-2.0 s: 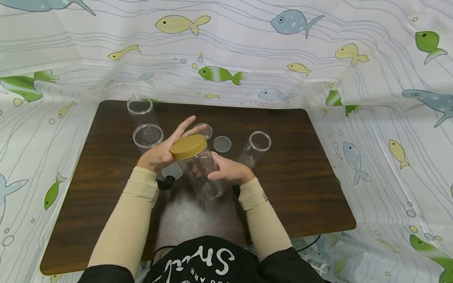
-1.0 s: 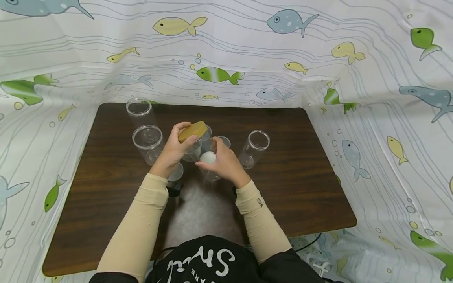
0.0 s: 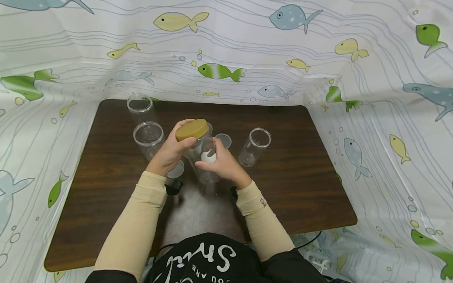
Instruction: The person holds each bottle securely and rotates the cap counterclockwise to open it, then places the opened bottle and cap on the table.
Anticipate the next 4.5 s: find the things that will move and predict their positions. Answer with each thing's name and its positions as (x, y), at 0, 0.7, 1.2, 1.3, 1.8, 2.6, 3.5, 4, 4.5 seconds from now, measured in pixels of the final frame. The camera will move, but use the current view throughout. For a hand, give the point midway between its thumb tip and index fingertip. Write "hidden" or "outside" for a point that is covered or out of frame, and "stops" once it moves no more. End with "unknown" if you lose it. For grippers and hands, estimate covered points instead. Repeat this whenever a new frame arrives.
yellow screw lid: (192, 130) (193, 129) (190, 139) (191, 137) (193, 128) (191, 143) (195, 129) (197, 129) (182, 152)
tall clear plastic jar: (202, 156) (202, 157) (201, 168) (201, 165) (204, 154) (202, 175) (204, 154) (206, 154) (196, 184)
left hand: (191, 128) (183, 123) (187, 132) (187, 130) (189, 122) (187, 134) (193, 127) (192, 126) (177, 141)
right hand: (198, 151) (196, 151) (195, 162) (195, 159) (198, 150) (196, 168) (200, 150) (201, 149) (190, 175)

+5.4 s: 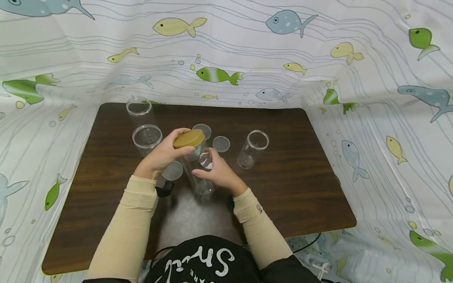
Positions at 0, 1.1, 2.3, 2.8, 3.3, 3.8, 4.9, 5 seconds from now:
yellow screw lid: (189, 139) (185, 150) (196, 134) (192, 142) (191, 135) (188, 128) (184, 140) (185, 142)
tall clear plastic jar: (198, 167) (198, 183) (201, 164) (200, 173) (200, 164) (202, 154) (220, 134) (221, 131)
left hand: (187, 139) (178, 142) (188, 130) (189, 136) (189, 132) (188, 125) (170, 133) (170, 135)
right hand: (193, 161) (192, 178) (195, 157) (193, 166) (194, 155) (198, 151) (215, 134) (217, 131)

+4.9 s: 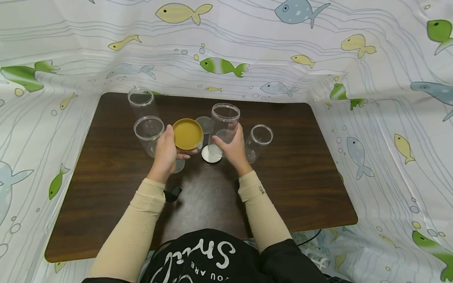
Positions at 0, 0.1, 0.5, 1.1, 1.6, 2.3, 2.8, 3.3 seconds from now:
yellow screw lid: (187, 134) (188, 136) (184, 139) (182, 142) (181, 140) (185, 117) (182, 110) hidden
tall clear plastic jar: (224, 128) (225, 126) (231, 122) (238, 120) (238, 118) stops
left hand: (172, 126) (172, 128) (171, 133) (169, 137) (169, 134) (172, 113) (168, 108) unknown
right hand: (219, 128) (221, 125) (231, 118) (237, 116) (238, 118) (238, 123) (236, 124) unknown

